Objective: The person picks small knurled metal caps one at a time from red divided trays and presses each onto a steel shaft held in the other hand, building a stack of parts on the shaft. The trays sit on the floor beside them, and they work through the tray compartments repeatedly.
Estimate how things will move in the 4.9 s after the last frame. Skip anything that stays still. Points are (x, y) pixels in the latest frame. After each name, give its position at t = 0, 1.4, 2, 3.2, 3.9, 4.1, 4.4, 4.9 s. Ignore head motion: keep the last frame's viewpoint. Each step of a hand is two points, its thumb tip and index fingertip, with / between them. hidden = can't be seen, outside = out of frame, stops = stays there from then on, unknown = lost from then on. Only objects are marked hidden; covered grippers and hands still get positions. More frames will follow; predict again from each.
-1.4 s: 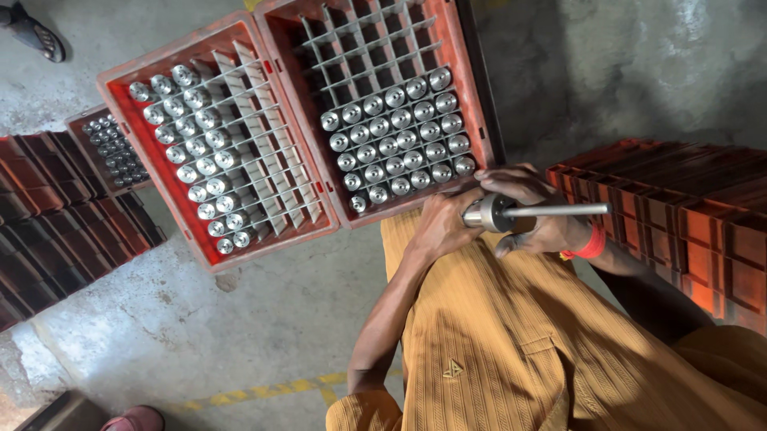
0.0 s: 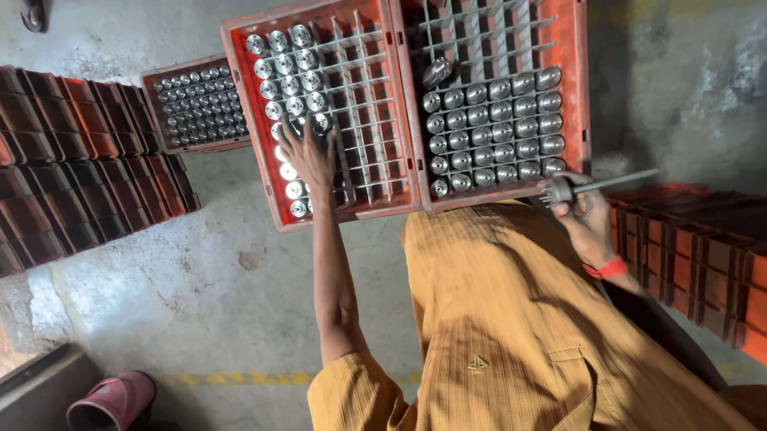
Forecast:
steel pin gauge with long shaft: (568, 189) (554, 208) (625, 187) (585, 204) (593, 193) (569, 189) (563, 198) (559, 171)
shiny cylindrical metal part: (321, 122) (535, 213) (508, 181) (438, 30) (426, 55) stops
shiny cylindrical metal part: (316, 102) (316, 102) (316, 102) (316, 102) (316, 102) (316, 101) (306, 116) (495, 198)
left hand: (331, 131)/(307, 115) (541, 223)/(533, 199) (516, 188)/(501, 167) (440, 61)/(443, 25) (336, 104)/(311, 92) (331, 103)/(302, 89) (322, 123)/(293, 112) (516, 199)/(499, 191)
right hand: (554, 206)/(559, 176) (548, 240)/(535, 189) (650, 168)/(625, 174) (602, 181)/(580, 189) (615, 192)/(586, 174) (581, 198)/(561, 170) (556, 216)/(552, 182) (551, 197)/(550, 160)

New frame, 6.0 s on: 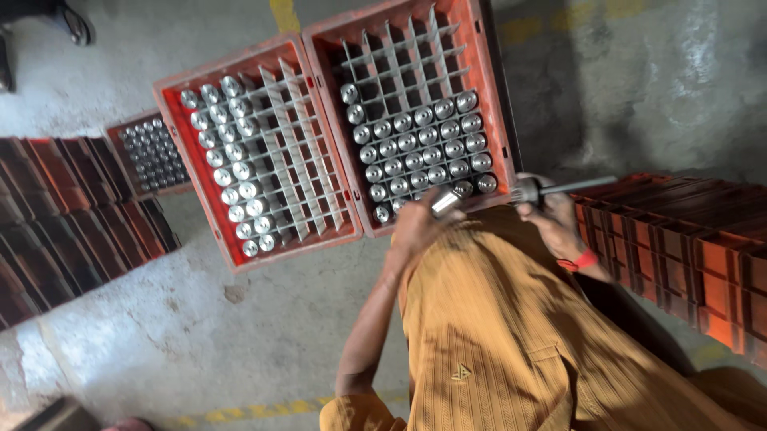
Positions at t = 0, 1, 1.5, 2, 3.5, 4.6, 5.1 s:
steel pin gauge with long shaft: (537, 192) (506, 213) (496, 203) (465, 209) (582, 187) (511, 221) (494, 210)
shiny cylindrical metal part: (445, 204) (346, 61) stops
shiny cylindrical metal part: (246, 126) (247, 127) (252, 176) (448, 229) (376, 101) stops
shiny cylindrical metal part: (238, 107) (238, 107) (238, 107) (238, 107) (238, 107) (240, 103) (306, 190)
left hand: (461, 213)/(440, 185) (262, 127)/(233, 120) (289, 171)/(266, 165) (469, 236)/(453, 215) (370, 114)/(376, 88) (257, 96)/(221, 83) (325, 170)/(319, 172)
right hand: (519, 206)/(521, 176) (497, 224)/(498, 213) (485, 217)/(486, 199) (462, 238)/(453, 193) (607, 150)/(587, 161) (525, 202)/(492, 206) (485, 219)/(479, 209)

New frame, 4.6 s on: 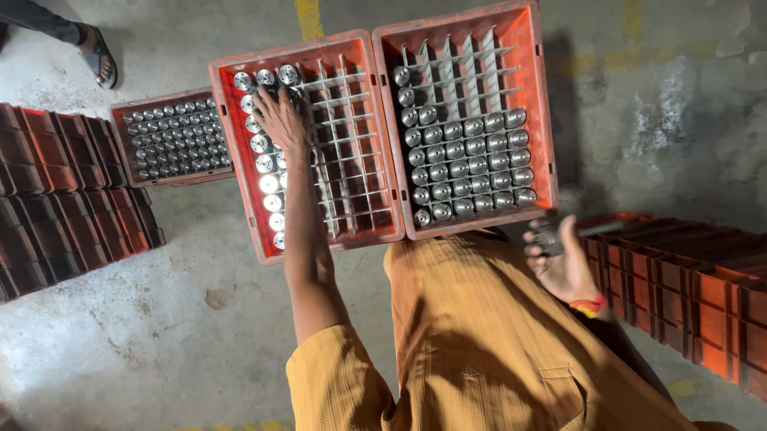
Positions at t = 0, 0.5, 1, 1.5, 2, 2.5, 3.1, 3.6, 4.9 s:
steel pin gauge with long shaft: (556, 236) (535, 226) (559, 229) (596, 247) (603, 230) (607, 230) (578, 263) (588, 282) (601, 220)
shiny cylindrical metal part: (291, 96) (357, 186) (520, 239) (553, 247) (563, 239) (409, 53) (399, 54) stops
shiny cylindrical metal part: (288, 74) (288, 74) (288, 74) (288, 74) (288, 74) (288, 74) (288, 74) (273, 127) (558, 234)
left hand: (307, 91)/(276, 73) (378, 168)/(368, 171) (538, 246)/(527, 225) (561, 257)/(555, 235) (570, 260)/(560, 226) (399, 83)/(401, 42) (302, 78)/(267, 67) (291, 132)/(265, 123) (567, 244)/(562, 220)
right hand: (572, 219)/(537, 221) (526, 234)/(517, 224) (545, 251)/(537, 212) (585, 286)/(560, 234) (658, 194)/(625, 216) (653, 197)/(631, 214) (613, 224)/(592, 244) (616, 243)/(600, 263) (645, 184)/(616, 211)

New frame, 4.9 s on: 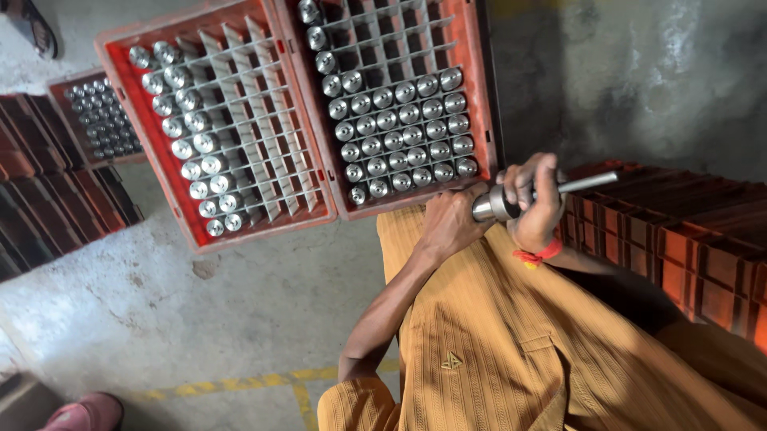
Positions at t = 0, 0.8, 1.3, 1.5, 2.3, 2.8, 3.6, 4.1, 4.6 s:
steel pin gauge with long shaft: (513, 199) (570, 189) (541, 185) (491, 184) (466, 190) (478, 177) (582, 174) (553, 199) (523, 203)
shiny cylindrical metal part: (484, 208) (373, 79) (385, 72) stops
shiny cylindrical metal part: (228, 204) (228, 204) (228, 204) (228, 204) (230, 216) (452, 194) (435, 146) (346, 58) (345, 57)
left hand: (493, 219)/(489, 193) (373, 94)/(366, 66) (283, 182)/(272, 172) (253, 210)/(227, 205) (276, 196)/(258, 196) (463, 201)/(448, 177) (447, 161)/(425, 137) (353, 79)/(351, 50) (364, 106)/(356, 76)
right hand: (556, 159)/(530, 188) (627, 153)/(598, 173) (581, 139)/(553, 157) (495, 146)/(477, 171) (460, 169)/(455, 182) (479, 151)/(459, 162) (615, 147)/(589, 151) (576, 172)/(558, 179) (542, 174)/(525, 181)

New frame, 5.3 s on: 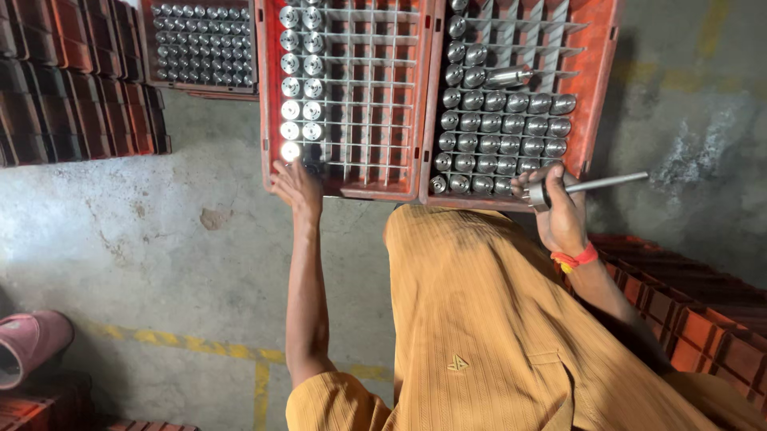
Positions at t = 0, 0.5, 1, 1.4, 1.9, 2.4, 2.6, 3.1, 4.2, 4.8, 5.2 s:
steel pin gauge with long shaft: (548, 193) (557, 219) (597, 204) (624, 226) (635, 244) (603, 246) (596, 242) (581, 230) (588, 216) (614, 238) (633, 228)
shiny cylindrical metal part: (309, 176) (306, 178) (559, 214) (583, 231) (496, 70) (501, 58) stops
shiny cylindrical metal part: (290, 151) (290, 151) (290, 151) (290, 151) (290, 151) (290, 151) (290, 151) (291, 152) (539, 221) (568, 238) (560, 223)
left hand: (312, 168)/(293, 156) (330, 172)/(311, 161) (561, 226)/(561, 197) (586, 253)/(584, 218) (487, 91)/(491, 54) (501, 95)/(513, 66) (506, 81)/(515, 64) (305, 165)/(280, 148) (535, 236)/(533, 210) (569, 257)/(572, 229) (567, 242)/(560, 209)
right hand: (557, 171)/(540, 183) (562, 197)/(549, 204) (606, 178)/(586, 181) (651, 202)/(620, 205) (678, 226)/(655, 223) (638, 223)/(615, 224) (628, 218)/(606, 219) (607, 199)/(590, 204) (621, 183)/(596, 191) (637, 215)/(614, 219) (671, 198)/(652, 198)

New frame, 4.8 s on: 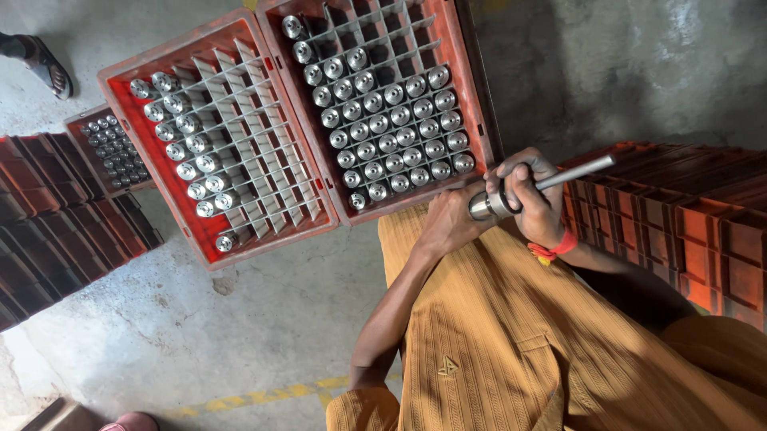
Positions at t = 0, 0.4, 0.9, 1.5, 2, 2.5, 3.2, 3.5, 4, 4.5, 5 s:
steel pin gauge with long shaft: (509, 196) (542, 170) (556, 181) (512, 188) (479, 190) (491, 186) (523, 180) (598, 164) (528, 197) (499, 196) (500, 199)
shiny cylindrical metal part: (482, 206) (471, 193) (384, 76) (386, 69) stops
shiny cylindrical metal part: (224, 242) (224, 242) (224, 242) (227, 238) (188, 278) (404, 200) (492, 202) (422, 118) (408, 61) stops
shiny cylindrical metal part: (224, 201) (224, 201) (224, 201) (224, 201) (224, 201) (224, 201) (224, 201) (224, 201) (224, 201) (224, 198) (239, 222)
left hand: (497, 220)/(491, 191) (490, 206)/(477, 174) (385, 95)/(384, 65) (245, 234)/(221, 232) (220, 256)/(194, 261) (422, 204)/(409, 184) (506, 219)/(489, 189) (438, 132)/(417, 100) (391, 135)/(386, 119) (243, 195)/(215, 187) (245, 206)/(247, 194)
right hand: (519, 167)/(505, 177) (564, 128)/(549, 134) (575, 144)/(562, 147) (516, 153)/(509, 160) (480, 155)/(474, 163) (496, 143)/(490, 153) (539, 140)/(528, 145) (629, 129)/(616, 131) (540, 164)/(530, 167) (501, 161)/(494, 169) (500, 164)/(496, 174)

